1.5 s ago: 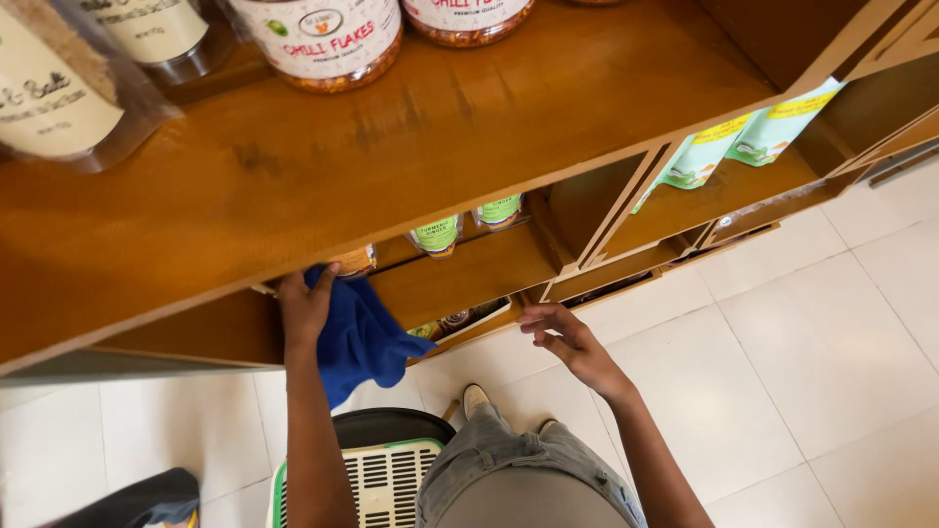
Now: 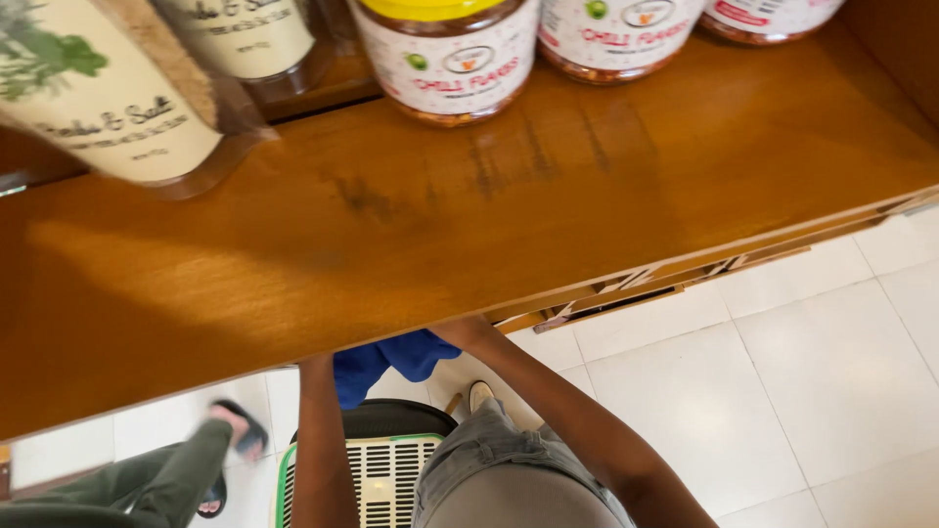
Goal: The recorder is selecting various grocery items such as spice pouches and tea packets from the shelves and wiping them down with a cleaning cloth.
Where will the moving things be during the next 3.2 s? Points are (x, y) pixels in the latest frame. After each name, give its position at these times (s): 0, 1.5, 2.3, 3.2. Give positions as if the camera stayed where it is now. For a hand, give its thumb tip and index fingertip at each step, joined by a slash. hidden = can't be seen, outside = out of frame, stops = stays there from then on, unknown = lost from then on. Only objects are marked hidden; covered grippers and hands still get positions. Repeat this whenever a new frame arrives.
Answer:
blue cleaning cloth: (384, 362) (384, 446) (430, 400) (503, 395)
left hand: (360, 320)/(344, 304) (427, 401)/(424, 377) (433, 363)/(429, 353) (462, 358)/(454, 337)
right hand: (413, 307)/(413, 283) (441, 263)/(446, 248) (482, 409)/(478, 348) (496, 407)/(501, 351)

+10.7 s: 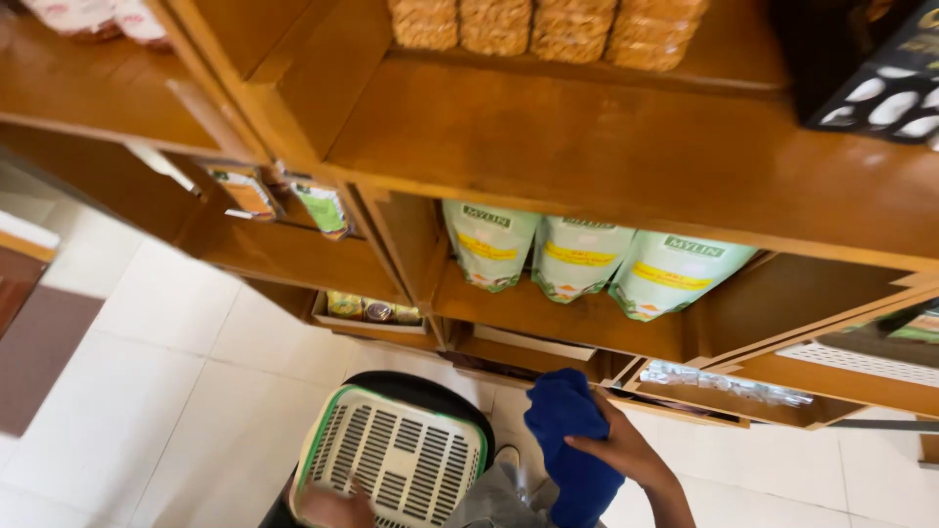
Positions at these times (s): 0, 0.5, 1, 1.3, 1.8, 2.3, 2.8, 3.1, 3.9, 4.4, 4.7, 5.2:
blue cleaning cloth: (572, 444) (588, 443) (590, 439) (591, 431) (589, 424) (579, 413) (556, 324) (524, 296) (500, 329) (492, 303) (449, 391) (471, 389)
green Mylin pouch: (489, 243) (441, 261) (446, 268) (449, 254) (447, 246) (463, 253) (491, 278) (474, 307) (456, 374) (472, 380) (448, 375) (427, 358)
right hand: (569, 441)/(581, 387) (582, 441)/(589, 393) (586, 435)/(597, 390) (588, 429)/(592, 388) (585, 421)/(589, 372) (574, 414)/(577, 361) (543, 354)/(581, 308) (504, 320)/(542, 269) (512, 369)/(498, 350) (481, 321)/(469, 314) (454, 396)/(449, 338) (477, 400)/(471, 351)

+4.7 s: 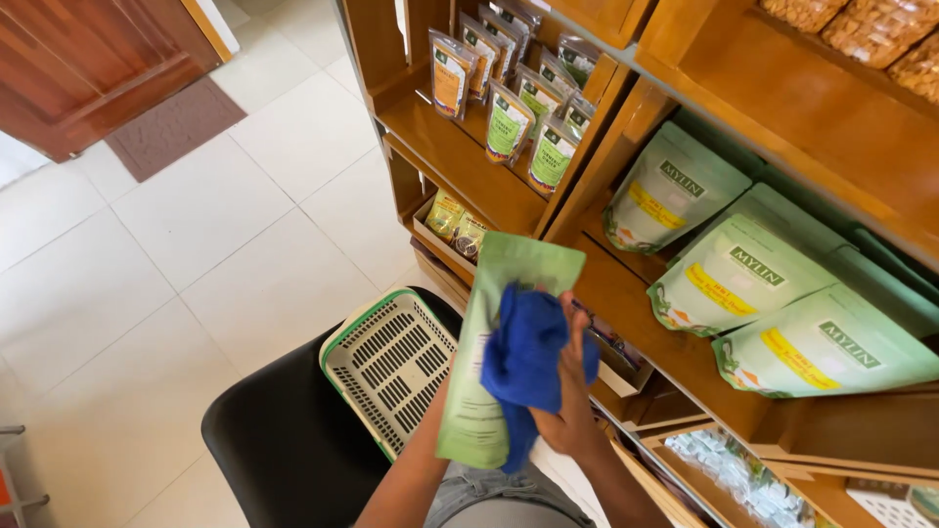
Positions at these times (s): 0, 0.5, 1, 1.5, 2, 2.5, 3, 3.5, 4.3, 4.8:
blue cleaning cloth: (528, 356) (528, 370) (522, 384) (472, 349) (457, 354) (431, 349) (407, 400) (408, 389) (433, 403) (426, 426)
green Mylin pouch: (496, 349) (481, 325) (460, 346) (466, 409) (444, 366) (445, 344) (370, 301) (342, 308) (355, 310) (361, 319)
left hand: (492, 329)/(513, 326) (484, 325)/(500, 304) (467, 340)/(500, 331) (456, 361)/(482, 355) (430, 331)/(453, 327) (417, 314)/(442, 315) (344, 302)/(377, 294) (311, 307)/(351, 292) (318, 305)/(349, 281) (333, 312)/(324, 270)
right hand: (529, 364)/(556, 311) (528, 383)/(546, 338) (523, 418)/(531, 382) (458, 371)/(497, 304) (431, 312)/(432, 253) (442, 345)/(408, 315) (416, 407)/(393, 383) (410, 404)/(409, 394) (453, 402)/(454, 392) (425, 416)/(405, 376)

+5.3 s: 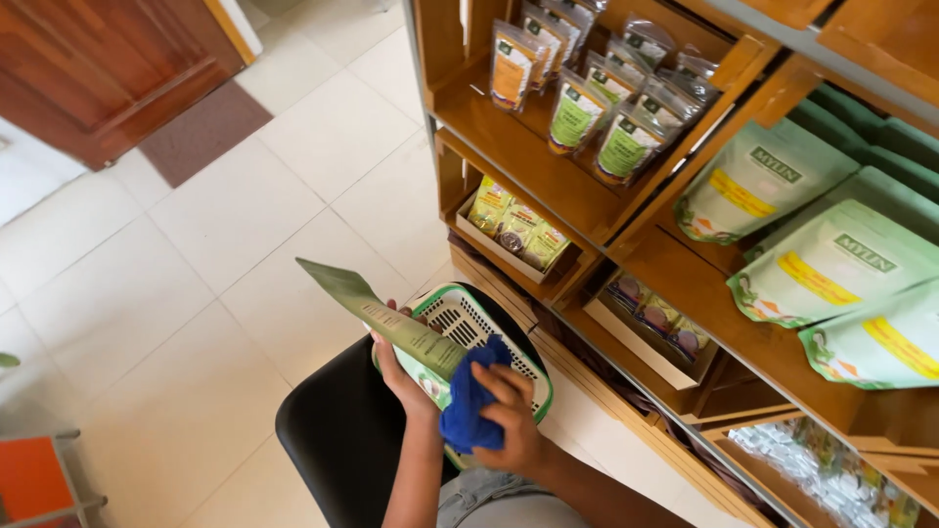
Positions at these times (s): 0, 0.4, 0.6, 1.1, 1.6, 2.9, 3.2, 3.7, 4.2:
blue cleaning cloth: (474, 399) (456, 392) (451, 390) (523, 385) (550, 406) (608, 403) (547, 391) (531, 347) (534, 409)
green Mylin pouch: (393, 331) (415, 313) (405, 312) (400, 315) (552, 310) (486, 382) (459, 372) (450, 327) (444, 296)
left hand: (372, 337)/(387, 307) (373, 318)/(400, 301) (365, 311)/(385, 287) (377, 311)/(334, 282) (497, 352)/(454, 295) (499, 433)/(493, 399) (458, 422)/(441, 402) (407, 507)/(401, 497) (444, 435)/(442, 428)
right hand: (469, 431)/(484, 407) (439, 430)/(456, 402) (433, 432)/(436, 414) (548, 377)/(554, 352) (551, 338)/(565, 320) (559, 396)/(547, 364) (510, 400)/(500, 376) (488, 357)/(484, 335) (561, 385)/(564, 358)

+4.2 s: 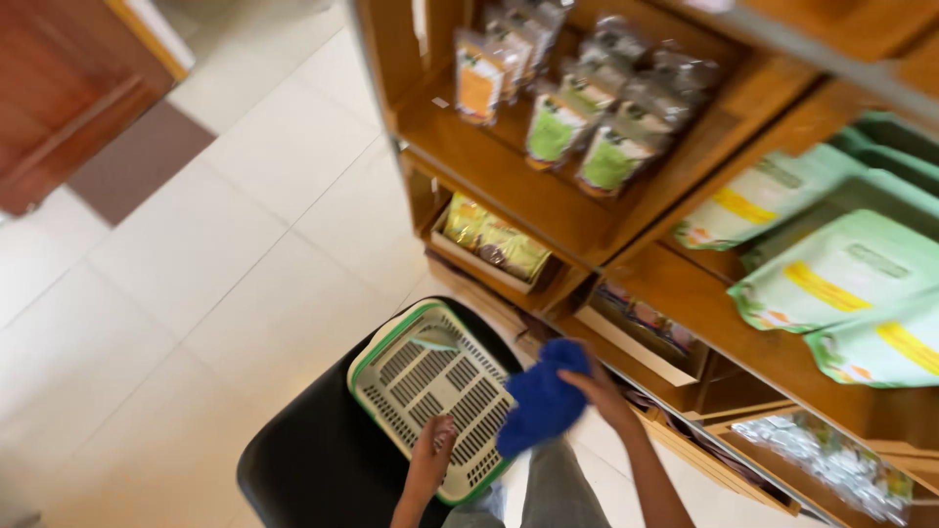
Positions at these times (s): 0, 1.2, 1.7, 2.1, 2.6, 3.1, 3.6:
blue cleaning cloth: (543, 396) (716, 417) (673, 357) (629, 327) (599, 390) (508, 400) (530, 406)
green Mylin pouch: (833, 276) (795, 266) (669, 347) (610, 353) (581, 450) (445, 474) outside
left hand: (454, 426)/(451, 418) (677, 235)/(669, 243) (607, 337)/(600, 351) (531, 325)/(539, 345) (506, 331)/(510, 336) (410, 302)/(438, 322) (501, 418)/(512, 434)
right hand: (568, 370)/(569, 342) (783, 416)/(740, 361) (665, 357)/(692, 317) (607, 325)/(634, 298) (656, 415)/(559, 325) (493, 478)/(462, 409) (524, 427)/(549, 331)

